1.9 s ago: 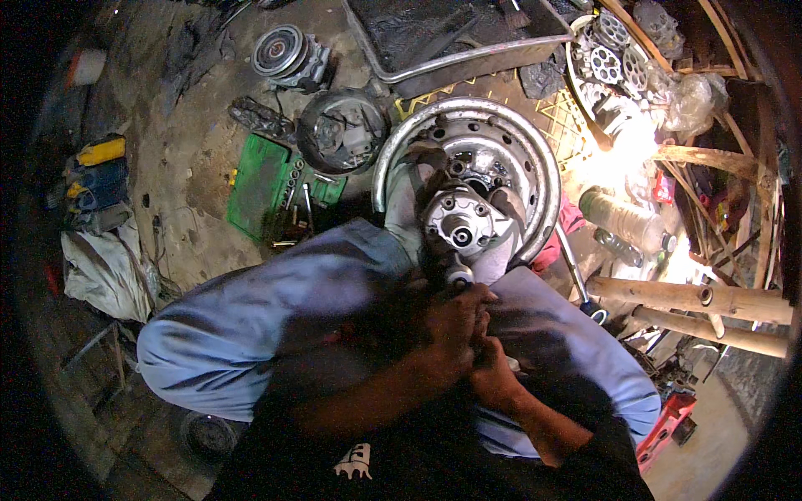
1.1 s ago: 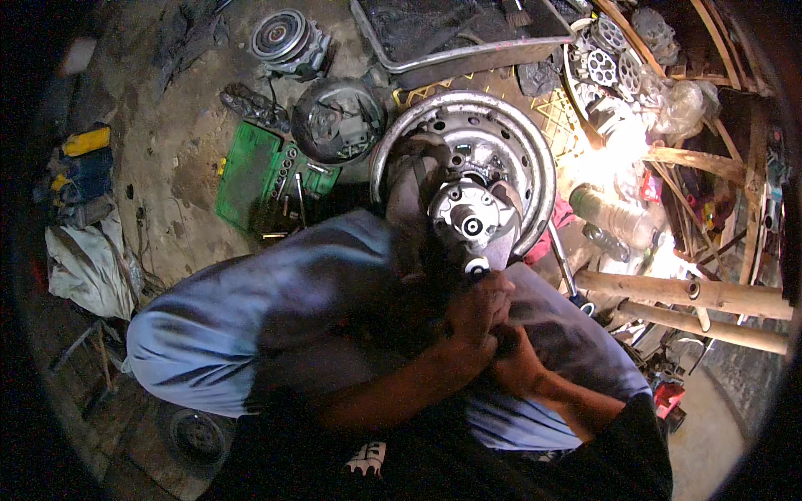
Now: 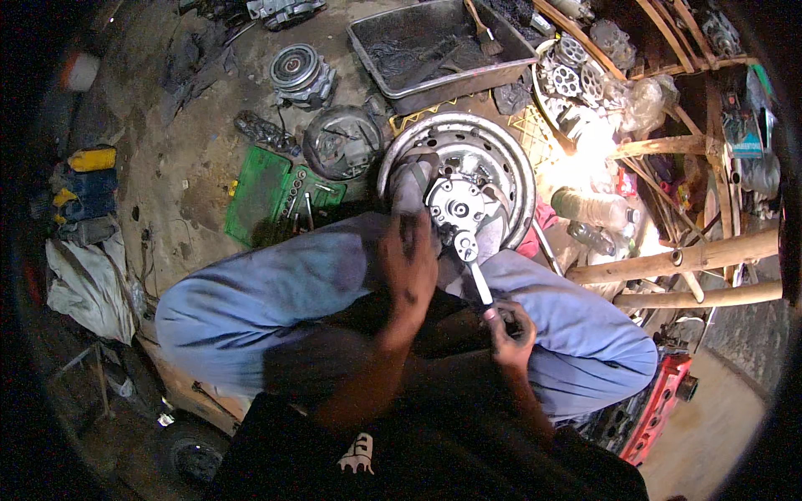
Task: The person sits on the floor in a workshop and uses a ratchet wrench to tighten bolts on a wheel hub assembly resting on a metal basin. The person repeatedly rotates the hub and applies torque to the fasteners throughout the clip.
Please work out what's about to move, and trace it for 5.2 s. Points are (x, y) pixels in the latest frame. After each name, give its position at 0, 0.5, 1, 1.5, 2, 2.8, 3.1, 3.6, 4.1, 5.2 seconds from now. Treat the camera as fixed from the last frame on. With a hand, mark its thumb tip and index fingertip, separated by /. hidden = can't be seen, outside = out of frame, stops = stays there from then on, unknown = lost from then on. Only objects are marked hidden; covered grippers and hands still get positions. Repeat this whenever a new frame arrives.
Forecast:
chrome ratchet wrench with dark grip: (482, 288) (483, 291) (492, 295) (511, 284) (469, 286) (428, 285) (407, 274) (395, 255) (403, 272) (419, 285)
left hand: (432, 214)/(428, 214) (496, 201)/(478, 212) (491, 214)/(478, 218) (493, 213)/(481, 212) (459, 166)/(453, 166) (454, 252)/(449, 258) (447, 248)/(446, 253) (452, 248)/(435, 232) (458, 251)/(445, 261) (472, 273)/(460, 259)
right hand: (492, 311)/(495, 310) (546, 319)/(523, 315) (561, 305)/(535, 316) (570, 278)/(551, 295) (474, 307)/(467, 302) (421, 303)/(421, 292) (390, 297)/(396, 283) (371, 263)/(369, 252) (374, 296)/(376, 272) (376, 316)/(377, 303)

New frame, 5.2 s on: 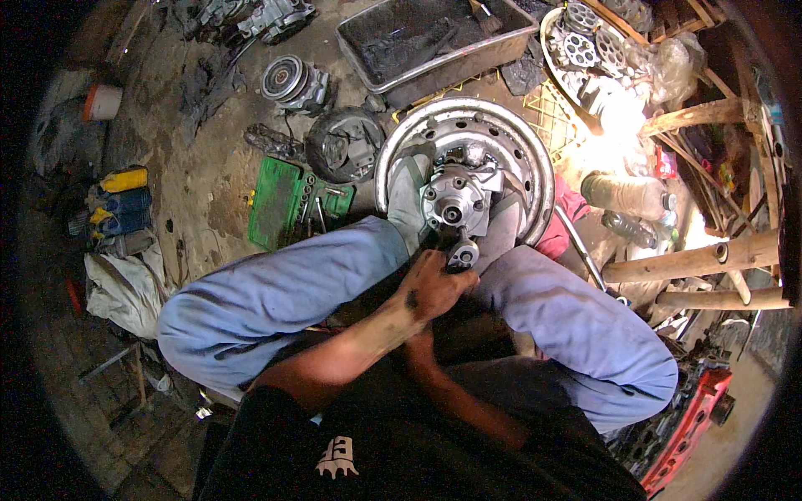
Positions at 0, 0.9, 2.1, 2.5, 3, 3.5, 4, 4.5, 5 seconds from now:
chrome ratchet wrench with dark grip: (427, 289) (434, 274) (496, 269) (533, 147) (520, 184) (521, 192) (520, 283) (460, 292) (423, 276)
silver metal hub assembly: (456, 204) (456, 204) (466, 201) (474, 202) (458, 205) (469, 198) (460, 201) (458, 206) (454, 219)
left hand: (474, 277)/(465, 262) (479, 245)/(464, 261) (458, 211)/(432, 174) (461, 212)/(440, 186) (432, 194)/(435, 173) (450, 183)/(455, 166) (418, 160)/(451, 160) (412, 158)/(444, 171) (415, 170)/(441, 188)
right hand: (389, 320)/(392, 307) (411, 293)/(408, 282) (492, 261)/(486, 269) (519, 142)/(521, 153) (501, 178)/(507, 183) (511, 184)/(513, 198) (525, 279)/(510, 275) (459, 299)/(462, 277) (423, 285)/(433, 275)

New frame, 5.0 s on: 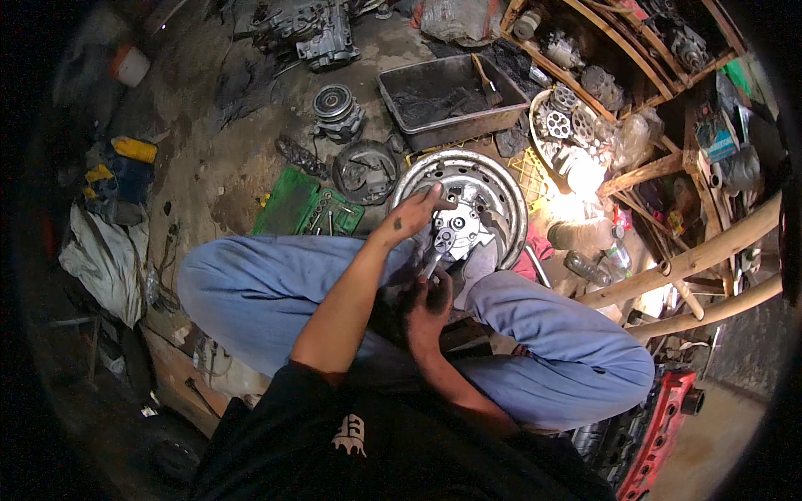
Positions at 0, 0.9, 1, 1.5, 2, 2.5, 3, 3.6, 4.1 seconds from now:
chrome ratchet wrench with dark grip: (425, 274) (420, 281) (419, 281) (432, 296) (442, 309) (454, 307) (468, 312) (495, 298) (426, 286)
left hand: (440, 185)/(449, 207) (446, 253)/(432, 251) (450, 253)/(438, 255) (468, 276)/(450, 267) (468, 289)/(450, 286) (472, 289)/(468, 291) (488, 288)/(485, 296) (495, 251)/(496, 259) (474, 252)/(457, 268)
right hand: (424, 281)/(433, 275) (403, 283)/(391, 297) (399, 287)/(393, 305) (405, 323)/(406, 331) (413, 333)/(414, 331) (429, 336)/(429, 325) (448, 350)/(450, 336) (481, 326)/(478, 318) (409, 298)/(394, 299)

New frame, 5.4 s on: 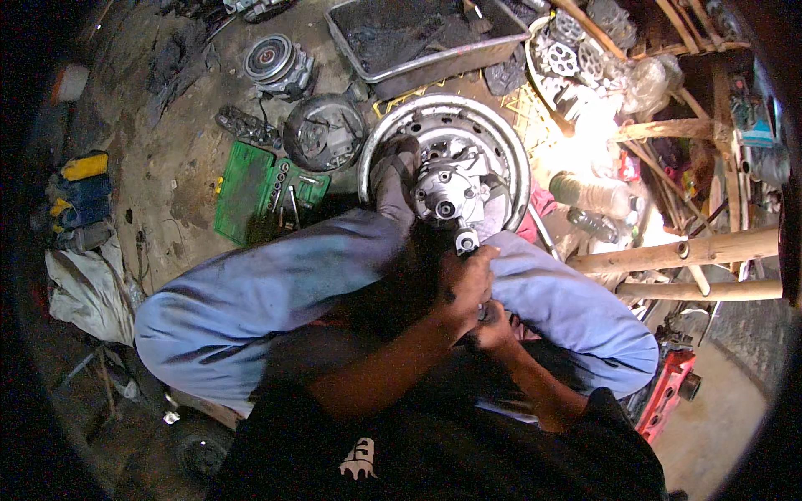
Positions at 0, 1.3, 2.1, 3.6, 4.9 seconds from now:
chrome ratchet wrench with dark grip: (477, 291) (540, 289) (525, 216) (477, 284) (423, 276)
silver metal hub assembly: (449, 197) (453, 168) (455, 172) (453, 202) (452, 201)
left hand: (493, 250)/(492, 256) (441, 170)/(428, 143) (442, 173)/(426, 144) (432, 172)/(446, 165) (440, 180)/(446, 158)
right hand: (458, 325)/(466, 301) (539, 292)/(522, 296) (517, 202)/(520, 197) (486, 286)/(471, 296) (443, 266)/(428, 274)

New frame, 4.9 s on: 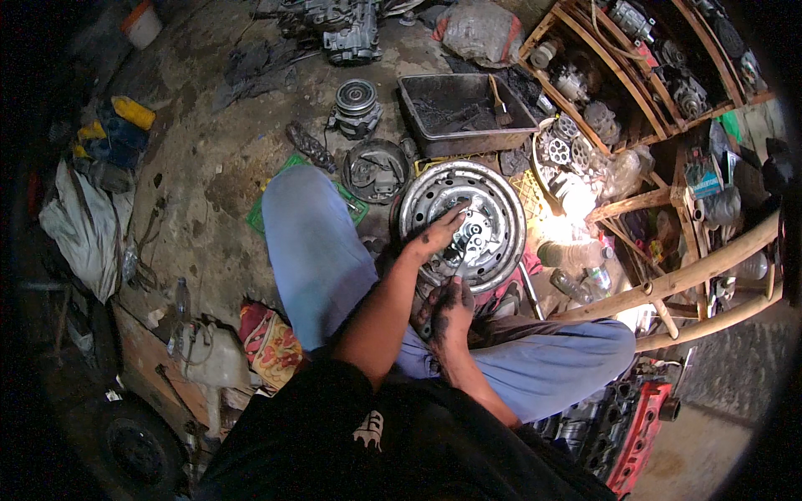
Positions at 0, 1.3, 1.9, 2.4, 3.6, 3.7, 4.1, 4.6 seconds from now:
chrome ratchet wrench with dark grip: (441, 286) (447, 284) (457, 289) (479, 284) (472, 293) (473, 293) (474, 296) (470, 307)
left hand: (464, 217)/(468, 205) (455, 230)/(465, 207) (460, 216)/(458, 205) (491, 211)/(484, 210) (496, 215)/(481, 223) (486, 221)/(481, 224) (476, 224)/(482, 226) (472, 231)/(484, 232)
right hand: (459, 278)/(445, 286) (448, 287)/(440, 295) (468, 284)/(453, 292) (480, 286)/(474, 293) (490, 313)/(487, 316) (490, 311)/(490, 312) (480, 316)/(491, 310) (472, 329)/(489, 316)

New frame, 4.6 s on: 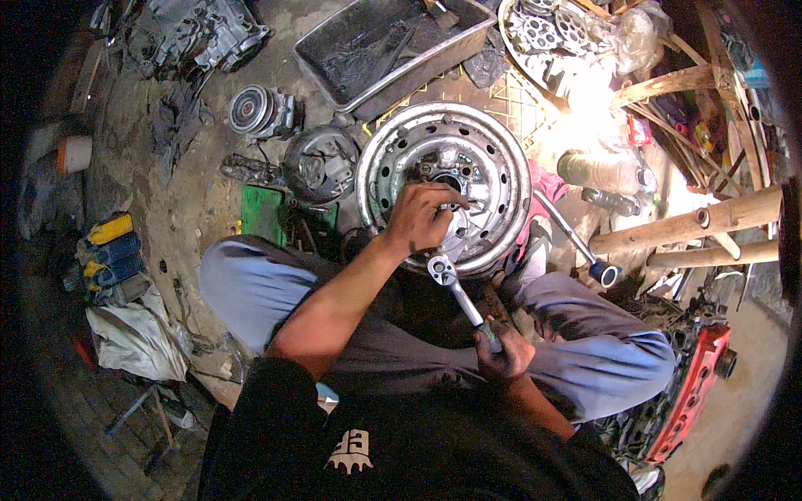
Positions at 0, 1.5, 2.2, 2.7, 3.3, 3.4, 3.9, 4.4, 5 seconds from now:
chrome ratchet wrench with dark grip: (469, 309) (477, 281) (439, 264) (509, 259) (482, 264) (459, 269) (521, 206) (527, 225) (509, 272)
left hand: (446, 211)/(463, 205) (454, 194)/(469, 191) (454, 227)/(470, 215) (462, 224)/(471, 208) (455, 220)/(465, 199) (451, 220)/(464, 201) (461, 224)/(464, 202) (457, 223)/(462, 207) (451, 226)/(459, 214)
right hand: (478, 333)/(492, 318) (469, 290)/(476, 264) (425, 275)/(431, 258) (517, 278)/(508, 257) (479, 275)/(476, 255) (451, 285)/(450, 269) (530, 213)/(526, 201) (544, 243)/(547, 224) (526, 320)/(525, 305)

